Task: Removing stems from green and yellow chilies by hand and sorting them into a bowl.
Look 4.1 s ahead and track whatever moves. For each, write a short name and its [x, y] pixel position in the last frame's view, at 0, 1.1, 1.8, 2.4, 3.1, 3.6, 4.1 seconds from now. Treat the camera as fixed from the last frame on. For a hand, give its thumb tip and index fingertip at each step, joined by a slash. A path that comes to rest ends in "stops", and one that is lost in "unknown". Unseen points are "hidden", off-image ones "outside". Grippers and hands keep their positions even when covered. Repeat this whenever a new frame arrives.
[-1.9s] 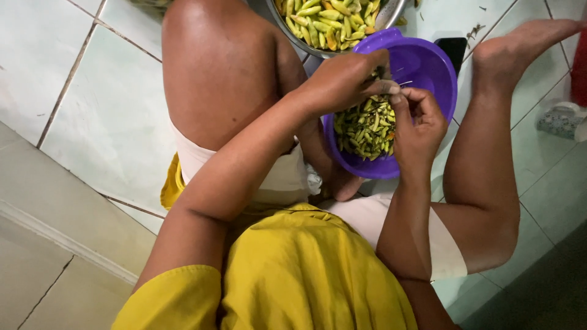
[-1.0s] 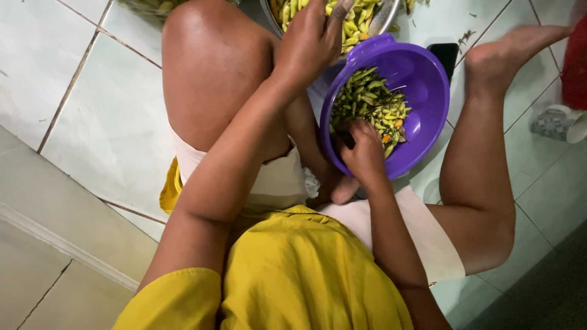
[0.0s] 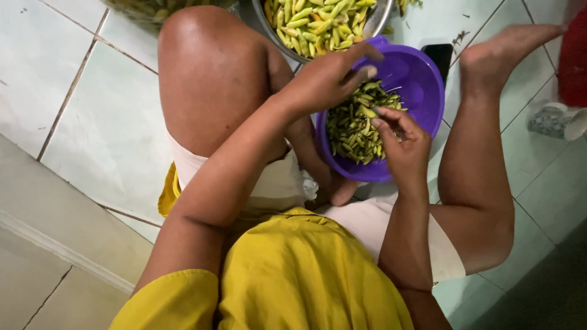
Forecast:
pale green chili: [367, 112] [366, 48] [332, 13] hidden hidden hidden hidden
left hand: [369, 75]/[375, 58] [354, 46]/[359, 43] [335, 22]/outside [377, 86]/[370, 78] [367, 84]/[367, 82] [368, 80]/[363, 75] [367, 89]/[361, 87]
right hand: [376, 125]/[378, 112] [351, 127]/[344, 105] [337, 128]/[341, 110] [390, 82]/[394, 80] [380, 101]/[390, 81] [342, 126]/[343, 124] [375, 109]/[379, 100]

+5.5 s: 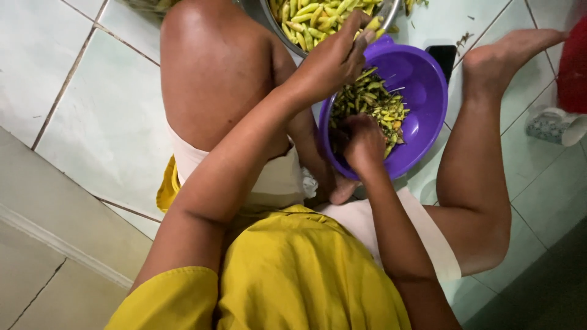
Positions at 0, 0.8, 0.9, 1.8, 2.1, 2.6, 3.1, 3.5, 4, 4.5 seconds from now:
small green chili: hidden [390, 83] [389, 80] [387, 41] hidden hidden hidden hidden hidden hidden
small green chili: hidden hidden hidden hidden hidden [392, 98] [396, 74] [395, 68] [392, 68] [379, 76]
left hand: [369, 39]/[370, 24] [402, 95]/[401, 69] [390, 92]/[398, 79] [383, 42]/[383, 35] [378, 33]/[382, 22] [383, 56]/[387, 40] [391, 79]/[394, 69] [396, 62]/[392, 62] [389, 70]/[393, 59] [388, 88]/[391, 74]
right hand: [342, 132]/[343, 127] [402, 103]/[403, 98] [401, 106]/[403, 101] [369, 108]/[375, 102] [368, 110]/[375, 100] [394, 111]/[395, 95] [397, 95]/[401, 93] [395, 106]/[393, 100] [380, 94]/[382, 87] [414, 80]/[422, 80]

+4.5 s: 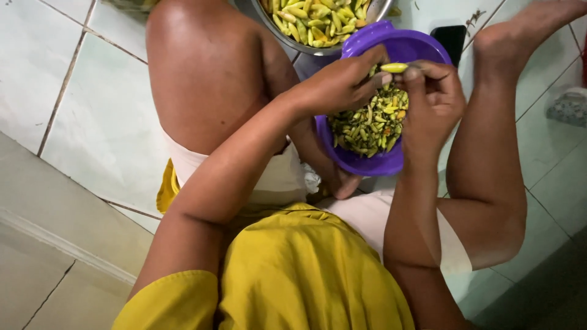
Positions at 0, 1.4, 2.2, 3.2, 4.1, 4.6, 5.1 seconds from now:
pale yellow-green chili: [394, 68] [374, 60] hidden hidden hidden hidden hidden
pale green chili: hidden [398, 95] [357, 19] hidden hidden hidden hidden
slender light green chili: hidden hidden hidden [398, 93] [391, 85] [379, 93] [371, 78]
left hand: [383, 81]/[386, 67] [369, 76]/[368, 56] [360, 35]/[355, 0] [363, 45]/outside [378, 87]/[393, 70] [366, 94]/[381, 77] [352, 83]/[367, 60]
right hand: [409, 73]/[418, 72] [402, 101]/[398, 100] [375, 94]/[375, 80] [414, 101]/[422, 94] [406, 89]/[406, 84] [368, 96]/[369, 81] [361, 96]/[367, 90]

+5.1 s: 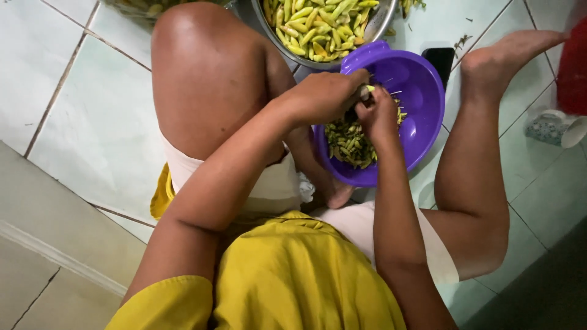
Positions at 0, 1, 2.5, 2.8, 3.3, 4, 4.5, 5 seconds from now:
slender light green chili: [369, 89] hidden [378, 75] [376, 76] [379, 82] [389, 53] [399, 58] [383, 33]
plump yellow-green chili: hidden [377, 107] [379, 87] [378, 87] [379, 94] [393, 65] [404, 69] [390, 44]
yellow-green chili: hidden hidden hidden hidden [391, 116] [381, 74] [388, 84] [378, 63]
left hand: [351, 94]/[365, 72] [357, 107]/[368, 86] [369, 86]/[365, 77] [359, 91]/[360, 74] [371, 88]/[361, 84] [381, 60]/[384, 64] [392, 66]/[393, 71] [375, 45]/[384, 42]
right hand: [358, 106]/[363, 101] [389, 114]/[394, 110] [366, 104]/[373, 103] [366, 108]/[367, 106] [402, 120]/[406, 111] [388, 82]/[394, 78] [401, 92]/[390, 82] [358, 85]/[360, 95]

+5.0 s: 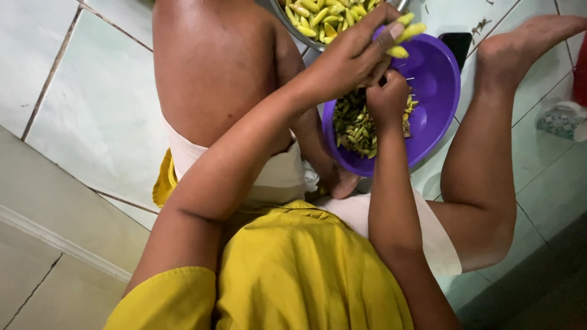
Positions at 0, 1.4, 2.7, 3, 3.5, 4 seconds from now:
light green chili: hidden [397, 108] [402, 71] [399, 61] hidden hidden
left hand: [396, 32]/[404, 29] [363, 10]/[369, 15] [399, 59]/outside [391, 48]/outside [389, 15]/outside [379, 13]/outside
right hand: [368, 74]/[370, 84] [405, 106]/[406, 98] [426, 80]/[414, 76] [385, 100]/[387, 89] [384, 95]/[389, 81] [391, 116]/[397, 105]

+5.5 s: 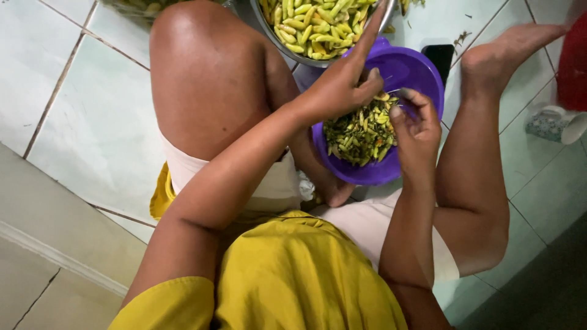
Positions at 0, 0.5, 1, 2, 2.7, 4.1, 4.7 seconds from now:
short yellow-green chili: hidden hidden hidden [384, 145] [383, 96] [375, 92] [373, 93]
left hand: [375, 83]/[382, 7] [363, 63]/outside [358, 72]/[359, 6] [349, 81]/[361, 41] [371, 95]/[387, 81] [366, 89]/[376, 72] [366, 88]/[377, 72]
right hand: [392, 111]/[402, 92] [434, 59]/[440, 46] [357, 119]/[357, 97] [391, 150]/[392, 136] [394, 97]/[400, 98] [360, 117]/[365, 108] [387, 104]/[388, 104]

